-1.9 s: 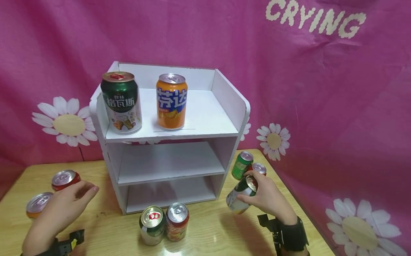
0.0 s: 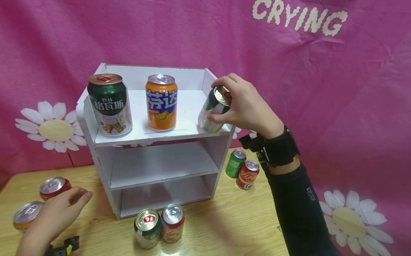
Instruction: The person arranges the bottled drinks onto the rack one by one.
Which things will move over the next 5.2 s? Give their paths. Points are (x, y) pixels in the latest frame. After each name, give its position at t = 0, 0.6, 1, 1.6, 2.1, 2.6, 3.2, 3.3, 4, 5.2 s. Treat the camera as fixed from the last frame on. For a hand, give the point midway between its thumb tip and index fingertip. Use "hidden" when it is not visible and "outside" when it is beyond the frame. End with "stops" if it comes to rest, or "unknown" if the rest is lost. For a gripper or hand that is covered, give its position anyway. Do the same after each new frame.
green and gold kvass can: (214, 110) (210, 104) stops
right hand: (213, 106) (210, 96) (208, 91) (215, 101) (211, 104) stops

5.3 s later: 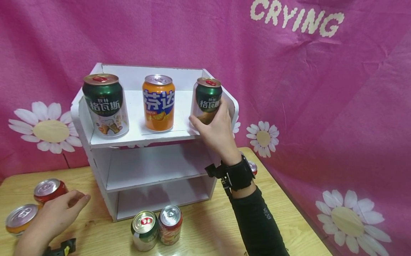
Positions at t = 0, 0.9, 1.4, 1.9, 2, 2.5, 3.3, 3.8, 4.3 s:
left hand: (97, 193) (97, 194) (97, 194) (96, 195) (96, 195) (96, 195) (99, 198) (81, 194) (80, 194)
right hand: (207, 107) (206, 107) (207, 107) (208, 107) (208, 107) (209, 107) (217, 132) (217, 172) (208, 191)

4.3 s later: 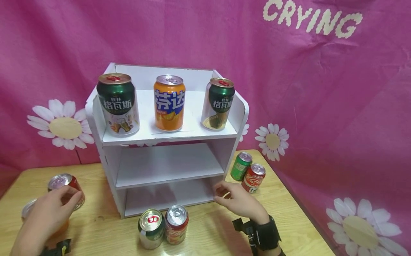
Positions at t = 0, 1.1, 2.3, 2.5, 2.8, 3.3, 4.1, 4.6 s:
red Coca-Cola can: (176, 225) (176, 224) (190, 203) (190, 203) (193, 199) (188, 184) (166, 170) (156, 165)
left hand: (91, 190) (100, 190) (101, 190) (102, 190) (102, 190) (104, 190) (106, 195) (106, 194)
right hand: (215, 192) (179, 216) (190, 197) (190, 197) (192, 192) (187, 175) (166, 161) (158, 157)

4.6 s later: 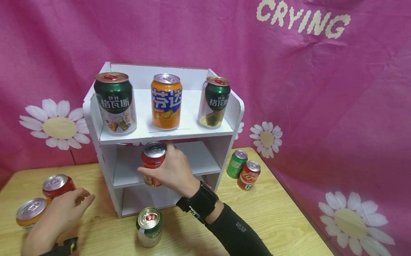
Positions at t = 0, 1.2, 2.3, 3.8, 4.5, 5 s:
red Coca-Cola can: (153, 164) (145, 161) (135, 161) stops
right hand: (155, 155) (148, 161) (138, 162) (140, 162) stops

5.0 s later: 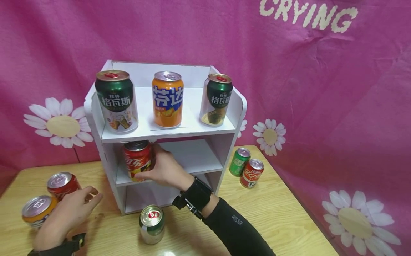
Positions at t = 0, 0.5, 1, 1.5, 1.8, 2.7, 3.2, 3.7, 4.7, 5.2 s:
red Coca-Cola can: (138, 160) (139, 160) (138, 160) (138, 160) (136, 159) (133, 159) (133, 159) (131, 160) stops
right hand: (144, 160) (143, 159) (143, 161) (142, 161) (143, 160) (141, 162) (139, 161) (137, 162) (149, 165) (176, 180)

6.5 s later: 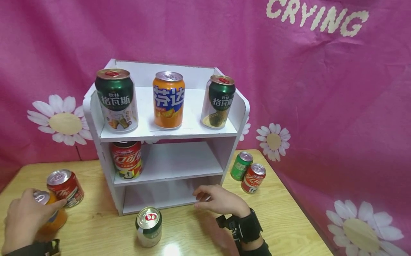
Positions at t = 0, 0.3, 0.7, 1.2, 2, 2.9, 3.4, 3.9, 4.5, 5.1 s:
orange Fanta can: (49, 212) (47, 210) (47, 210) (45, 210) (35, 210) hidden (111, 214) (156, 183) (169, 172) (166, 166)
left hand: (60, 194) (58, 190) (63, 198) (61, 197) (57, 195) (92, 178) (135, 185) (166, 166) (175, 159) (174, 155)

